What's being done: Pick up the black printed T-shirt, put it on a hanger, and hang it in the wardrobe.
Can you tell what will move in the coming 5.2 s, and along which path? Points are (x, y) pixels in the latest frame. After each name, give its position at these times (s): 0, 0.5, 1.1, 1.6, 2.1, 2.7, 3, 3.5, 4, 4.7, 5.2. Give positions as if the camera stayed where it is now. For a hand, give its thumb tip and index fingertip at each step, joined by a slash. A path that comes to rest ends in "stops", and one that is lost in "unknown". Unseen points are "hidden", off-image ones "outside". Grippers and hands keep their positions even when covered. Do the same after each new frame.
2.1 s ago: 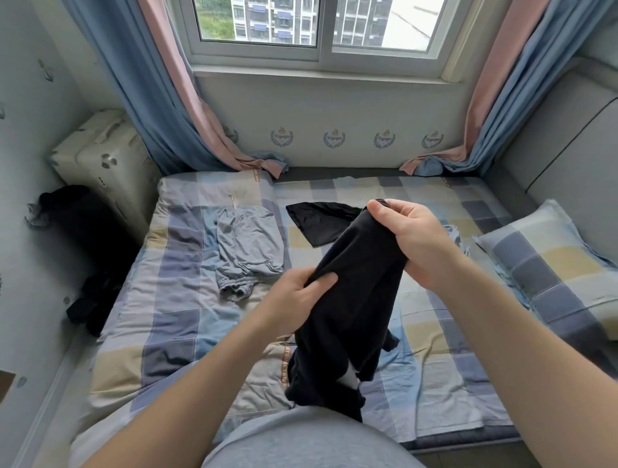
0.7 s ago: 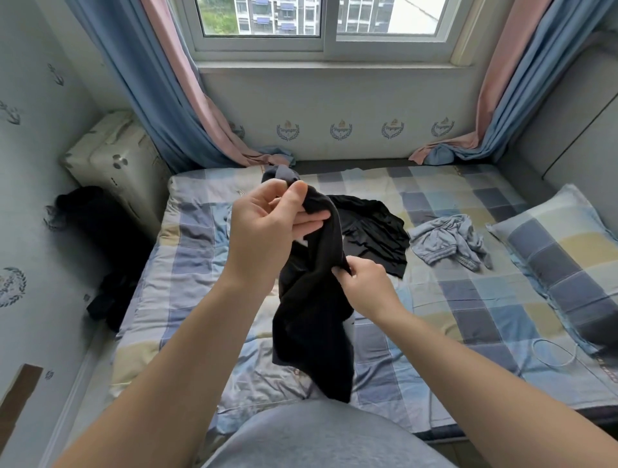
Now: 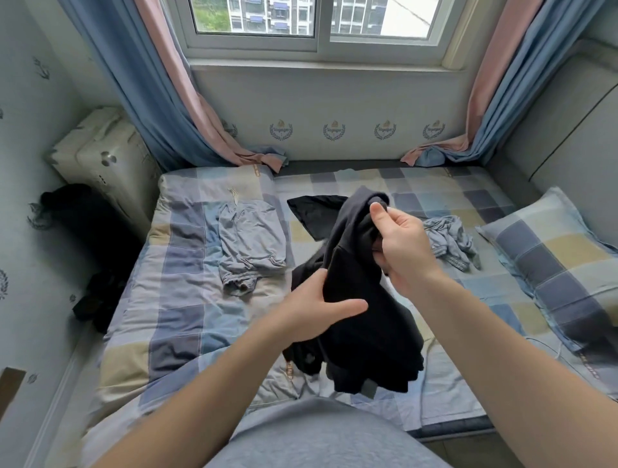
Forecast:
black printed T-shirt: (359, 294) (323, 276) (356, 303) (292, 297) (292, 302) (368, 315) (357, 294) (322, 317) (292, 327) (326, 325) (390, 369)
left hand: (370, 302)/(353, 283) (268, 225)/(259, 216) (312, 272)/(313, 283) (288, 230)/(304, 236) (257, 210)/(275, 223) (347, 318)/(325, 307) (334, 303)/(332, 316) (282, 267)/(280, 265) (312, 273)/(324, 271) (257, 278)/(272, 264) (387, 344)/(368, 329)
right hand: (371, 202)/(366, 232) (377, 210)/(366, 233) (378, 200)/(364, 222) (309, 311)/(314, 283) (336, 282)/(336, 299) (384, 213)/(368, 234) (409, 206)/(389, 226) (376, 266)/(369, 279) (325, 300)/(322, 262) (409, 287)/(402, 279) (526, 385)/(512, 373)

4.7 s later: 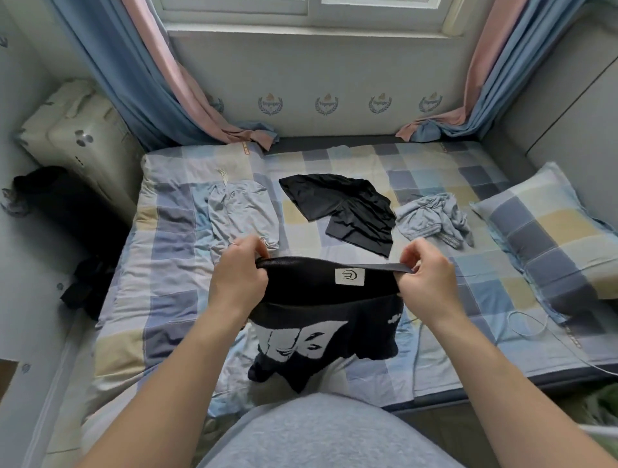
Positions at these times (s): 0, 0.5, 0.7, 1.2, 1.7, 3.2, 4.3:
black printed T-shirt: (323, 317) (389, 358) (470, 414) outside hidden hidden hidden
left hand: (250, 269)/(265, 255) (385, 332)/(366, 318) (463, 385)/(464, 380) outside unknown
right hand: (409, 275)/(402, 267) (524, 370)/(511, 359) outside/(616, 437) outside unknown

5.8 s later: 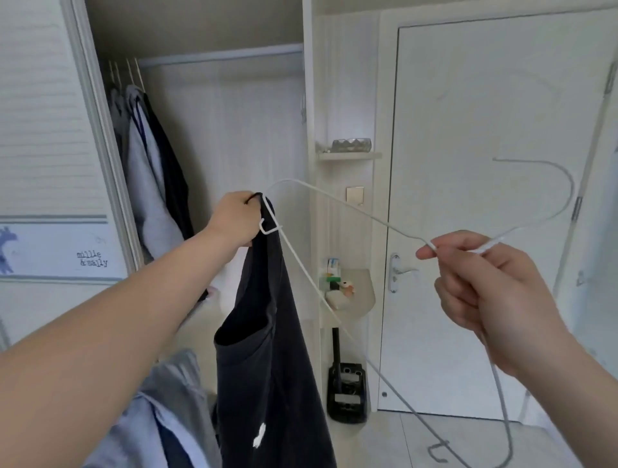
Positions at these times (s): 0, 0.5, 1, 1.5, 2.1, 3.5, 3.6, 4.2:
black printed T-shirt: (268, 357) outside outside outside outside outside outside outside
white wire hanger: (415, 299) outside outside outside outside outside outside outside
left hand: (254, 202)/(261, 220) (290, 344)/(292, 364) (333, 430)/(333, 456) outside outside outside outside outside
right hand: (440, 249)/(429, 261) (469, 456)/outside outside outside outside outside outside outside

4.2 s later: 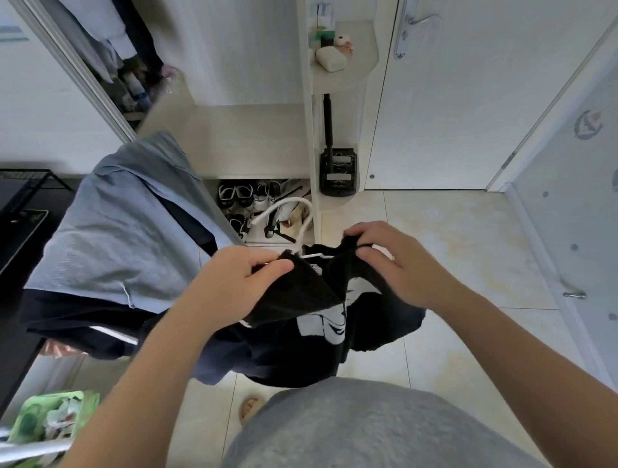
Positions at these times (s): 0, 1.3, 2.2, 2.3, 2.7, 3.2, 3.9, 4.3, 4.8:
black printed T-shirt: (319, 314) (339, 311) (340, 327) (343, 327) (343, 325) (322, 307) (330, 303) (318, 298) (314, 296)
white wire hanger: (304, 246) (382, 242) (366, 253) (361, 255) (360, 256) (336, 229) (292, 219) (304, 212) (321, 219)
left hand: (289, 258)/(267, 286) (273, 288)/(270, 254) (264, 254)/(279, 259) (273, 256)/(282, 267) (279, 263)/(290, 262) (234, 242)/(249, 236) (207, 250)/(229, 241) (211, 246)/(224, 239) (229, 244)/(241, 238)
right hand: (357, 250)/(352, 258) (382, 229)/(390, 256) (372, 249)/(377, 275) (369, 249)/(374, 276) (366, 250)/(371, 276) (404, 287)/(403, 282) (415, 265)/(418, 267) (411, 260)/(418, 249) (397, 250)/(396, 261)

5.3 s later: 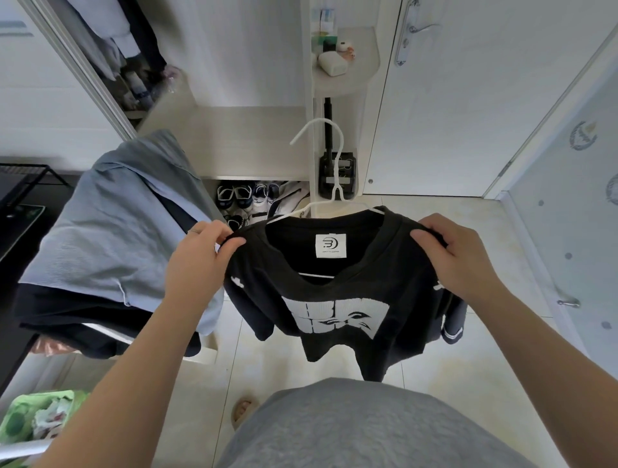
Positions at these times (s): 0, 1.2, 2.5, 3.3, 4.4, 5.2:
black printed T-shirt: (338, 290) (199, 138) outside outside outside hidden
white wire hanger: (334, 203) outside outside outside outside hidden
left hand: (238, 237)/(229, 243) (136, 80)/(143, 79) outside outside outside unknown
right hand: (417, 229)/(415, 240) outside outside outside outside unknown

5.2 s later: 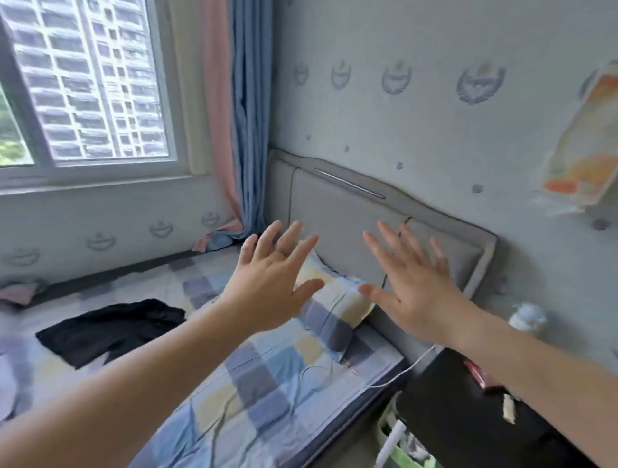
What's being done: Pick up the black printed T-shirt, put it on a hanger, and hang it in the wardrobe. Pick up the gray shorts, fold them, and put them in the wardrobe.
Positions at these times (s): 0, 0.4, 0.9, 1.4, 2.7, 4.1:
gray shorts: hidden (228, 310) (228, 310) (228, 310) (227, 320) (195, 378)
left hand: (322, 276)/(315, 228) (232, 298)/(218, 278) (215, 322)/(205, 315) (214, 318)/(210, 311) (216, 313)/(217, 307) (194, 387)/(196, 374)
right hand: (370, 280)/(368, 226) (261, 273)/(268, 253) (254, 301)/(260, 289) (238, 309)/(242, 299) (232, 316)/(235, 317) (209, 352)/(217, 346)

